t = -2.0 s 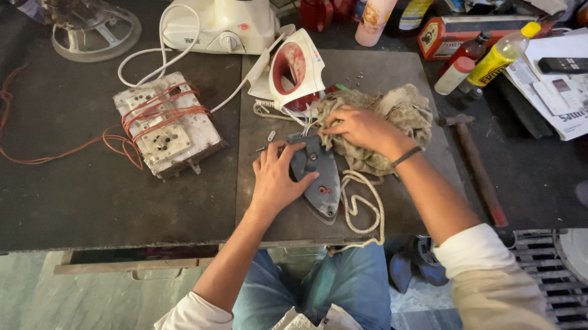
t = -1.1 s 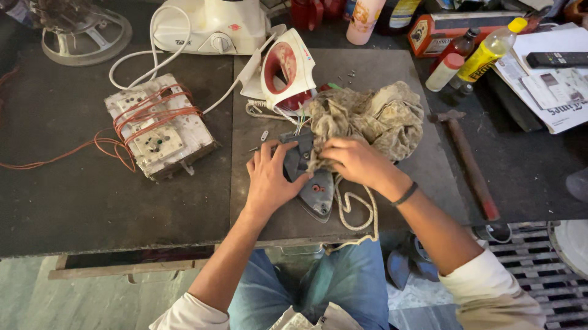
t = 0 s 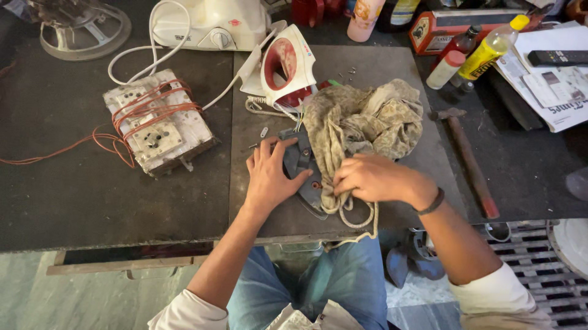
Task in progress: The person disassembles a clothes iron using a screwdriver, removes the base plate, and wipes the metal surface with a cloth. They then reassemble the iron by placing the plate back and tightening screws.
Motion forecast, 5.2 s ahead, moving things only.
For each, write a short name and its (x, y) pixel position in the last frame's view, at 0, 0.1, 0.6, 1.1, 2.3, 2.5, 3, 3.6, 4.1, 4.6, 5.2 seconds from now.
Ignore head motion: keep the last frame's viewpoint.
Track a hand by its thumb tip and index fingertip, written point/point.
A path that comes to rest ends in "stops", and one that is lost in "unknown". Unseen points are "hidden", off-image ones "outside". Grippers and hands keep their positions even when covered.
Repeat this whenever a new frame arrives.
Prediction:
dirty beige cloth: (363, 126) (362, 125) (361, 126) (359, 130) (364, 123) (361, 122) (368, 121) (361, 117) (353, 117) stops
grey iron base plate: (307, 174) (307, 174) (307, 174) (307, 174) (307, 174) (307, 174) (303, 169) (297, 151) (298, 161) (296, 166) (299, 167)
left hand: (308, 175)/(293, 139) (308, 175)/(293, 139) (308, 176)/(293, 139) (305, 175)/(292, 139) (298, 175)/(291, 138) (296, 173)/(289, 138) (279, 158)/(281, 136) (279, 158)/(285, 130) (276, 158)/(279, 112) (281, 164)/(275, 105) (283, 165)/(272, 104)
right hand: (353, 190)/(337, 191) (352, 177)/(332, 178) (352, 186)/(333, 187) (324, 200)/(309, 202) (327, 185)/(316, 180) (334, 168)/(318, 166) (326, 125)/(319, 113) (340, 109)/(337, 102) (295, 149)/(286, 142) (282, 149)/(275, 135) (301, 142)/(294, 129)

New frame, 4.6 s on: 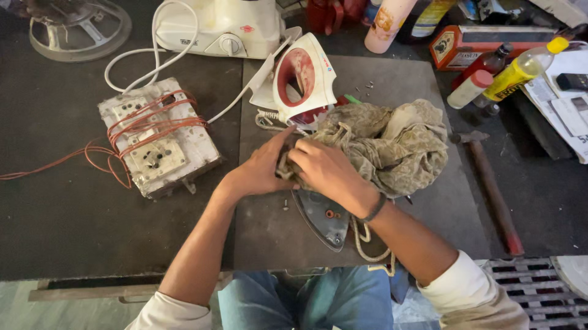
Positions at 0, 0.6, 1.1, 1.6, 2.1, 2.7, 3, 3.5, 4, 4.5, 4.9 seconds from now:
dirty beige cloth: (379, 147) (382, 145) (387, 146) (390, 144) (387, 145) (403, 140) (413, 136) (473, 133) (460, 147) (456, 140) (477, 133)
grey iron base plate: (320, 202) (321, 201) (322, 199) (321, 198) (320, 196) (330, 194) (338, 189) stops
left hand: (297, 188)/(292, 125) (299, 190)/(290, 123) (303, 187)/(297, 130) (303, 189)/(304, 143) (302, 189)/(304, 147) (321, 165)/(316, 141) (384, 160)/(379, 131) (438, 159)/(451, 118) (421, 164)/(430, 138) (404, 166)/(403, 149) (447, 170)/(433, 148)
right hand: (299, 174)/(293, 159) (320, 167)/(313, 153) (335, 166)/(328, 157) (345, 181)/(336, 173) (356, 174)/(357, 133) (398, 140)/(405, 122) (427, 141)/(441, 125) (495, 139)/(516, 128) (471, 158)/(485, 140) (445, 173)/(465, 132) (486, 156)/(498, 129)

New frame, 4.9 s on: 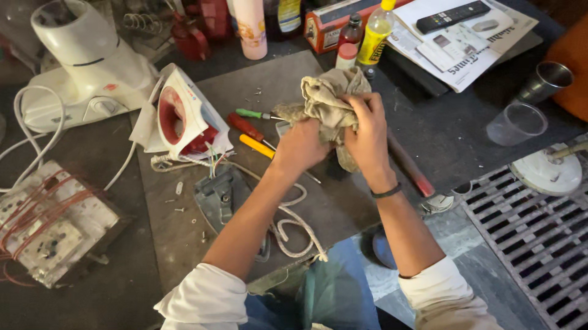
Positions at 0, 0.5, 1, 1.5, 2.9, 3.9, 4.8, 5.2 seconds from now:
dirty beige cloth: (333, 105) (347, 102) (344, 105) (375, 100) (373, 91) (370, 94) (370, 101) (370, 101)
clear plastic screwdriver bit case: (292, 132) (295, 133) (297, 131) (319, 128) (318, 126) (314, 127) (307, 129) (307, 129)
left hand: (335, 144)/(317, 130) (339, 140)/(328, 101) (335, 150)/(319, 109) (340, 148)/(317, 101) (344, 133)/(326, 99) (344, 137)/(320, 98) (283, 146)/(278, 117) (188, 196)/(186, 175)
right hand: (352, 121)/(344, 96) (367, 115)/(362, 88) (336, 124)/(354, 98) (365, 118)/(371, 99) (340, 121)/(342, 88) (365, 93)/(366, 90) (289, 122)/(289, 114) (225, 185)/(211, 166)

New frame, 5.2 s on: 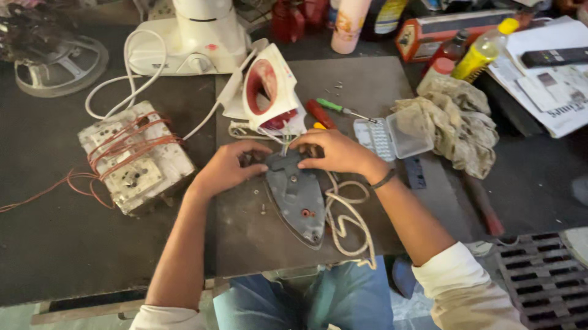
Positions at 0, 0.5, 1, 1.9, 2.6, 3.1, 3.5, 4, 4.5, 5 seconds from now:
left hand: (264, 170)/(268, 150) (260, 181)/(263, 158) (259, 191)/(260, 160) (258, 171)/(262, 163) (289, 211)/(277, 133) (290, 222)/(281, 146) (252, 173)/(256, 139) (267, 196)/(272, 176) (279, 210)/(290, 192) (287, 230)/(291, 207)
right hand: (301, 169)/(292, 149) (299, 183)/(283, 161) (300, 185)/(280, 161) (303, 184)/(286, 163) (303, 183)/(289, 162) (302, 184)/(289, 162) (303, 184)/(286, 162) stops

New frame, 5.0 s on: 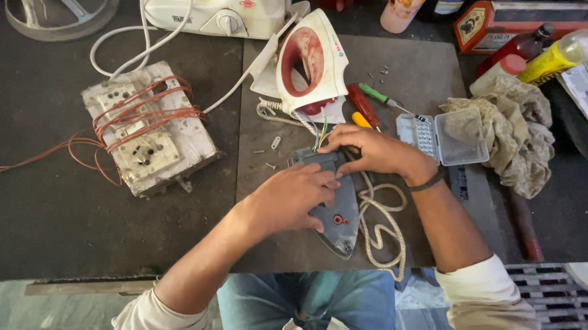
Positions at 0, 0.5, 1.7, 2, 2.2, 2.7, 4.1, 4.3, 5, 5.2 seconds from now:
small metal screw: (259, 151) (259, 151) (259, 151) (259, 151) (259, 151) (259, 150) (297, 155) (294, 158) stops
left hand: (318, 232)/(325, 207) (334, 258)/(328, 216) (346, 251)/(347, 201) (347, 250)/(347, 200) (347, 250)/(346, 198) (338, 229)/(348, 201) (309, 221)/(336, 209) stops
right hand: (340, 177)/(320, 151) (339, 176)/(320, 151) (336, 177)/(316, 154) (297, 152)/(290, 140) (267, 154)/(265, 142) (263, 155)/(267, 146) (305, 157)/(304, 150) (301, 158)/(303, 154) stops

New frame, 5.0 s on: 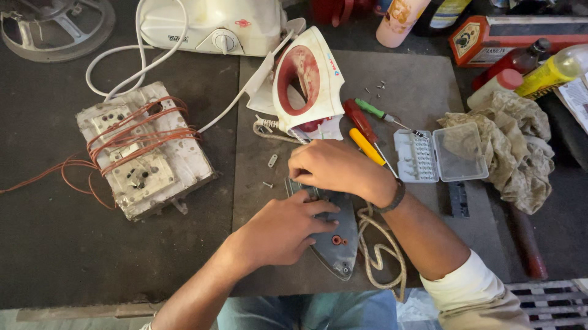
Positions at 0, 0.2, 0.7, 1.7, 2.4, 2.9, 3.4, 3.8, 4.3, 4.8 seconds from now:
left hand: (307, 244)/(335, 231) (307, 244)/(334, 231) (309, 238)/(330, 236) (286, 181)/(285, 174) (287, 183)/(287, 175) (290, 186)/(292, 175) (291, 186)/(294, 177) (281, 161)/(285, 155) (304, 170)/(307, 159) (359, 161)/(362, 148)
right hand: (299, 177)/(299, 175) (301, 179)/(299, 177) (298, 180)/(296, 175) (297, 182)/(290, 175) (294, 186)/(292, 176) (349, 151)/(357, 147) (347, 154)/(352, 146) (346, 141)/(352, 134) (368, 124)/(371, 123) (391, 123)/(387, 114)

